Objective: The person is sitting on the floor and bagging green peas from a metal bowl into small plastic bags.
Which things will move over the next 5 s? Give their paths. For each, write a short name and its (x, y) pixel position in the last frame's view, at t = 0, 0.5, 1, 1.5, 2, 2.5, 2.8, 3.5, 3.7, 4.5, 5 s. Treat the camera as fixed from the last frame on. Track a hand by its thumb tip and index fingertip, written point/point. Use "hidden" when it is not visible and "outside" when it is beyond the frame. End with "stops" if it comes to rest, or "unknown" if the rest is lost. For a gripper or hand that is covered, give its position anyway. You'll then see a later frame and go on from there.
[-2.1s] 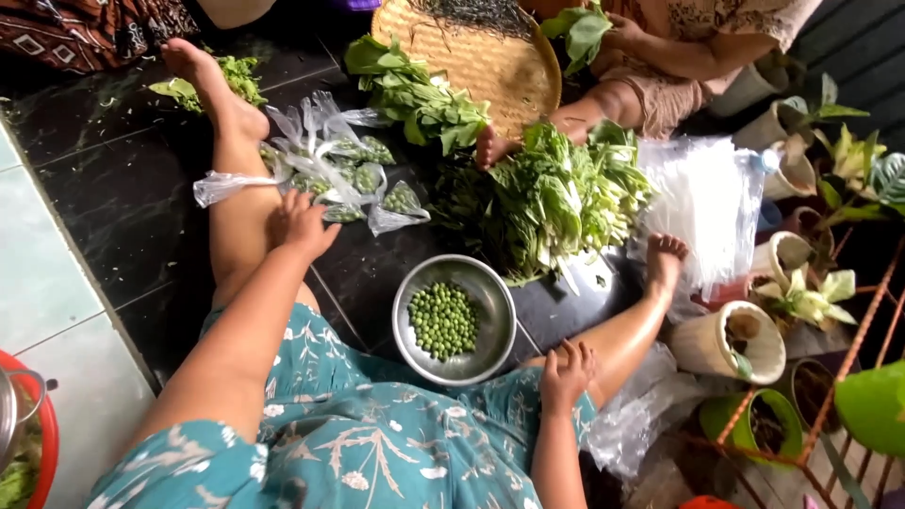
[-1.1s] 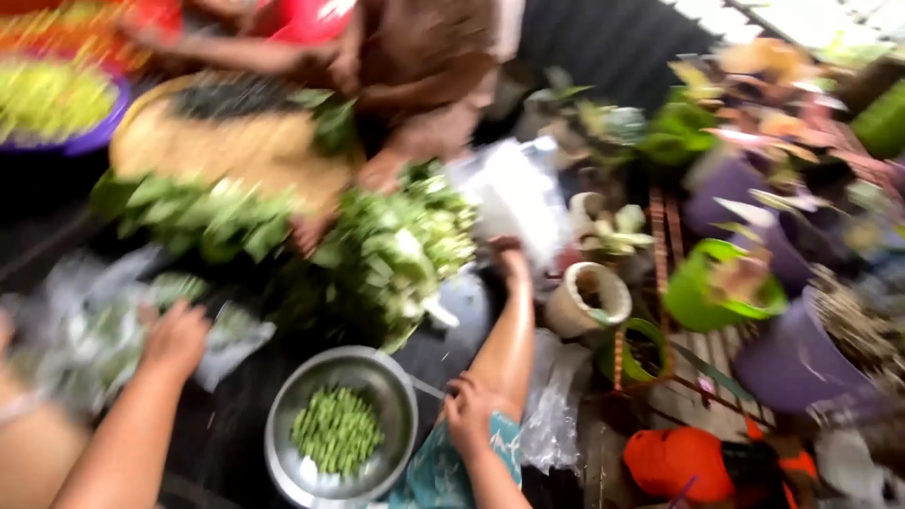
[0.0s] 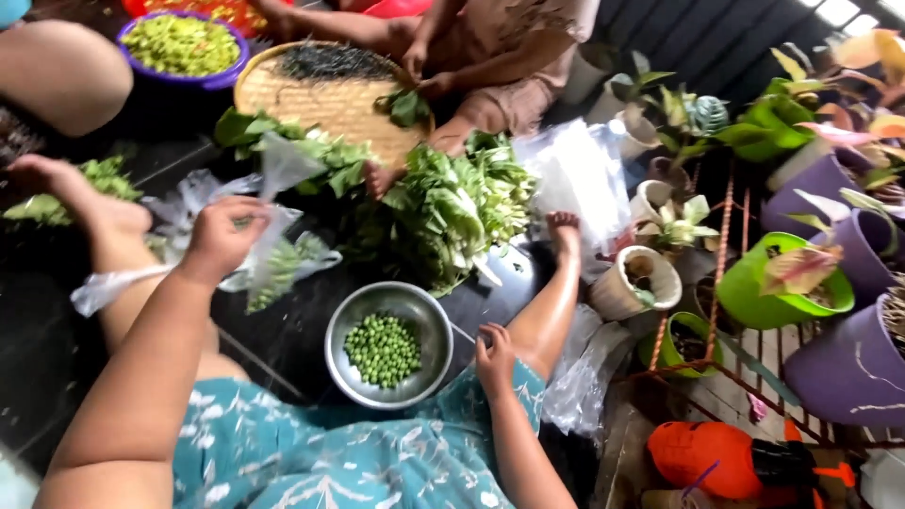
pair of small clear plastic pea bags: (276, 212) (310, 326) (312, 345) (309, 343) (319, 359) (319, 371) (324, 376) (325, 368) (319, 370) (313, 367) (318, 357)
left hand: (266, 218)/(269, 216) (302, 327)/(303, 327) (275, 324)/(283, 319) (276, 302)/(276, 303) (320, 324)/(301, 328) (333, 349)/(322, 330) (333, 348)/(338, 338) (299, 346)/(297, 334) (306, 344)/(304, 342) (292, 328)/(309, 327) (306, 311)/(315, 294)
right hand: (475, 337)/(477, 327) (333, 305)/(351, 260) (366, 292)/(357, 289) (375, 294)/(370, 291) (350, 321)/(346, 291) (345, 329)/(336, 329) (348, 332)/(341, 335) (352, 332)/(347, 336) (355, 330)/(350, 333) (344, 341)/(345, 342) (329, 338)/(332, 340)

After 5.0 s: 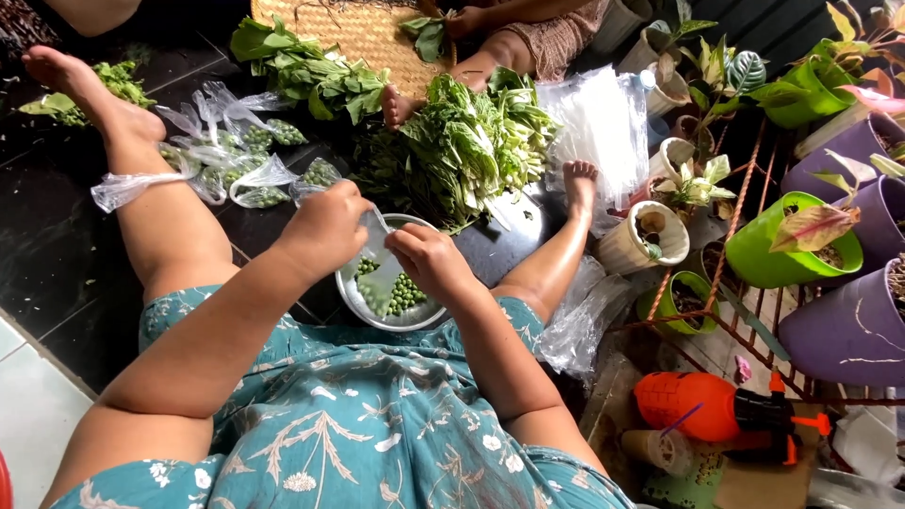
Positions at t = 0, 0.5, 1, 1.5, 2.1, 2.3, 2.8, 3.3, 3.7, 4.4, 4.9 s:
pair of small clear plastic pea bags: (372, 269) (381, 270) (376, 263) (397, 261) (397, 260) (406, 260) (429, 241) (437, 273) (407, 282) (399, 284) (400, 279)
left hand: (359, 227)/(367, 213) (359, 214)/(372, 215) (377, 248)/(369, 235) (395, 241)/(391, 234) (411, 225)/(406, 230) (425, 219)/(419, 225) (389, 215)/(383, 210) (368, 276)/(367, 257) (405, 280)/(409, 246) (407, 259)/(410, 255) (395, 248)/(397, 245)
right hand: (390, 246)/(392, 248) (401, 243)/(403, 244) (413, 234)/(409, 229) (432, 218)/(423, 207) (463, 214)/(449, 203) (448, 241)/(414, 232) (473, 258)/(463, 254) (475, 267)/(489, 232) (423, 281)/(417, 238) (419, 285)/(418, 237) (437, 275)/(438, 262)

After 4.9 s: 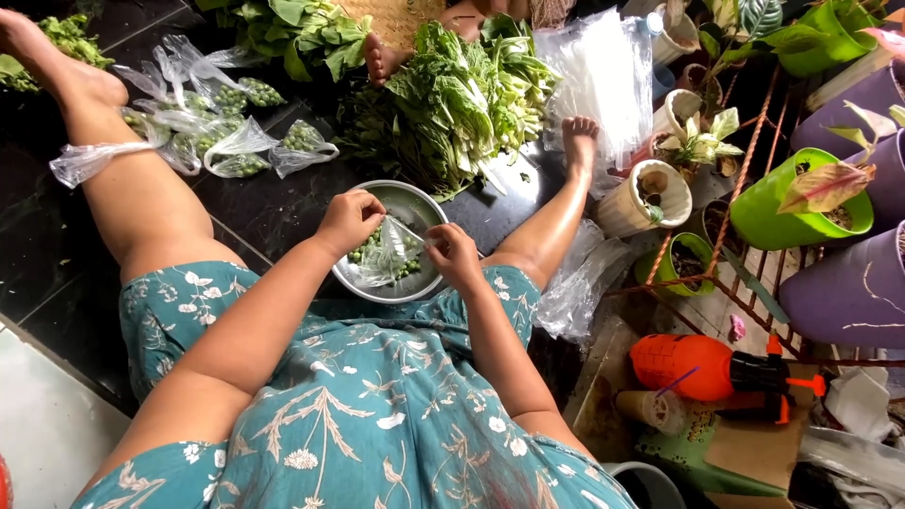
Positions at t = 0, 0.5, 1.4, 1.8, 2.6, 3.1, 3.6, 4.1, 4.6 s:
pair of small clear plastic pea bags: (386, 253) (389, 248) (393, 241) (395, 238) (398, 225) (424, 219) (439, 219) (549, 219) (576, 293)
left hand: (381, 220)/(382, 217) (385, 217)/(386, 214) (393, 200)/(390, 197) (390, 213)/(402, 188) (411, 193)/(416, 188) (277, 204)/(273, 193) (216, 223)/(208, 222) (204, 215)/(197, 214) (220, 216)/(213, 216)
right hand: (425, 249)/(426, 235) (420, 246)/(414, 242) (422, 217)/(420, 190) (425, 231)/(419, 206) (441, 210)/(441, 195) (471, 206)/(474, 198) (493, 221)/(496, 215) (630, 252)/(634, 249) (574, 329)/(574, 326)

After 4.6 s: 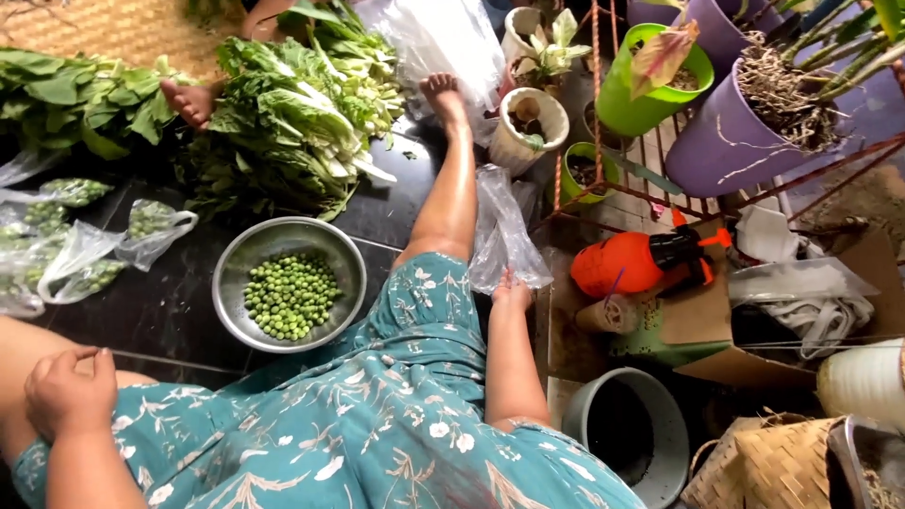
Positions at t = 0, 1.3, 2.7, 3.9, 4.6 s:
small clear plastic pea bag: (153, 229) (153, 229) (139, 312) (287, 362) (276, 370)
small clear plastic pea bag: (81, 266) (81, 266) (81, 266) (115, 254) (90, 264)
left hand: (102, 348)/(93, 352) (181, 299)/(165, 291) (44, 339)/(85, 310) (154, 262)/(126, 249) (78, 268)/(62, 249)
right hand: (520, 281)/(520, 278) (411, 287)/(426, 256) (398, 285)/(397, 269) (312, 346)/(287, 334) (273, 354)/(261, 357)

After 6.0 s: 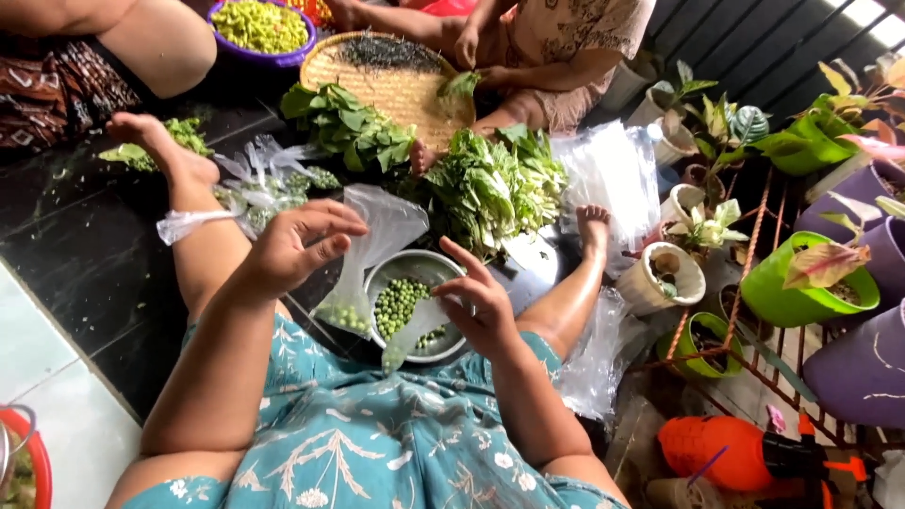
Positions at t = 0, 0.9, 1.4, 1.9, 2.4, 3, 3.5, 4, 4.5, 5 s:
small clear plastic pea bag: (413, 332) (397, 332) (393, 336) (410, 325) (418, 306) (434, 310) (408, 309) (408, 302) (414, 300) (426, 292)
small clear plastic pea bag: (361, 262) (383, 320) (391, 329) (410, 319) (414, 299) (428, 305) (405, 309) (404, 302) (410, 300) (420, 291)
left hand: (350, 241)/(365, 232) (393, 317)/(400, 301) (410, 332)/(417, 301) (431, 300)/(440, 317) (402, 248)/(419, 262) (404, 270)/(390, 281) (441, 327)/(428, 302) (426, 306)/(416, 298) (419, 316)/(415, 304) (398, 294)/(406, 284)
right hand: (440, 297)/(434, 292) (428, 303)/(418, 291) (404, 321)/(401, 306) (445, 310)/(430, 327) (465, 323)/(416, 315) (468, 338)/(477, 329) (440, 311)/(446, 291) (424, 313)/(430, 284) (436, 292)/(437, 296) (454, 274)/(455, 260)

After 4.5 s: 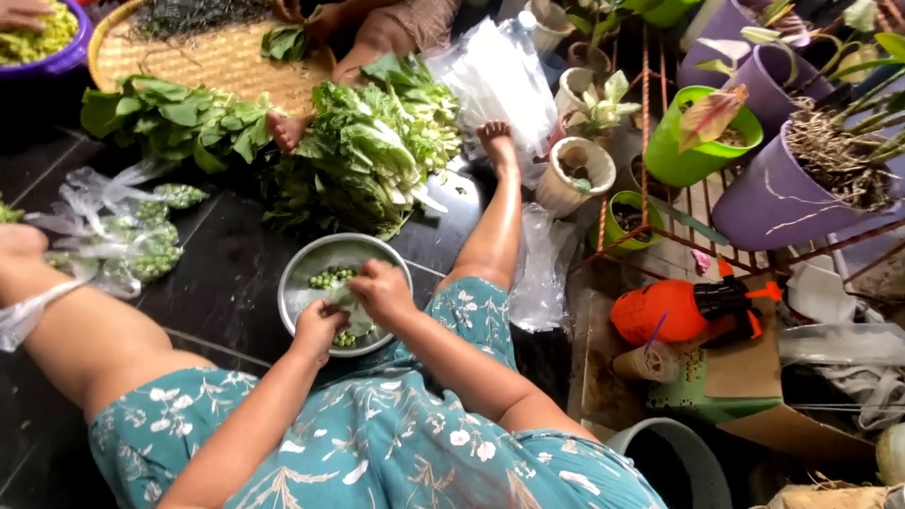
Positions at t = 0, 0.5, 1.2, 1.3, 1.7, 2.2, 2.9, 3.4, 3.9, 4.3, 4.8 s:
small clear plastic pea bag: (337, 300) (339, 292) (330, 287) (330, 289) (343, 279) (366, 257) (369, 290) (504, 212) (571, 275) (555, 295) (555, 295)
small clear plastic pea bag: (332, 301) (332, 294) (315, 290) (320, 290) (339, 281) (363, 259) (367, 293) (501, 211) (571, 275) (555, 295) (555, 295)
left hand: (349, 312)/(341, 301) (312, 303)/(317, 289) (303, 266)/(309, 255) (308, 268)/(313, 256) (311, 267)/(305, 252) (178, 301)/(180, 296) (229, 336)/(223, 334) (235, 340)/(228, 337) (237, 344)/(230, 342) (243, 352)/(237, 349) (209, 334)/(201, 331)
right hand: (353, 287)/(355, 290) (362, 265)/(357, 251) (354, 269)/(339, 242) (346, 277)/(326, 243) (360, 256)/(352, 255) (425, 222)/(453, 155) (419, 258)/(414, 251) (581, 215)/(595, 203) (589, 328)/(594, 327) (554, 298)/(597, 305) (444, 294)/(449, 268)

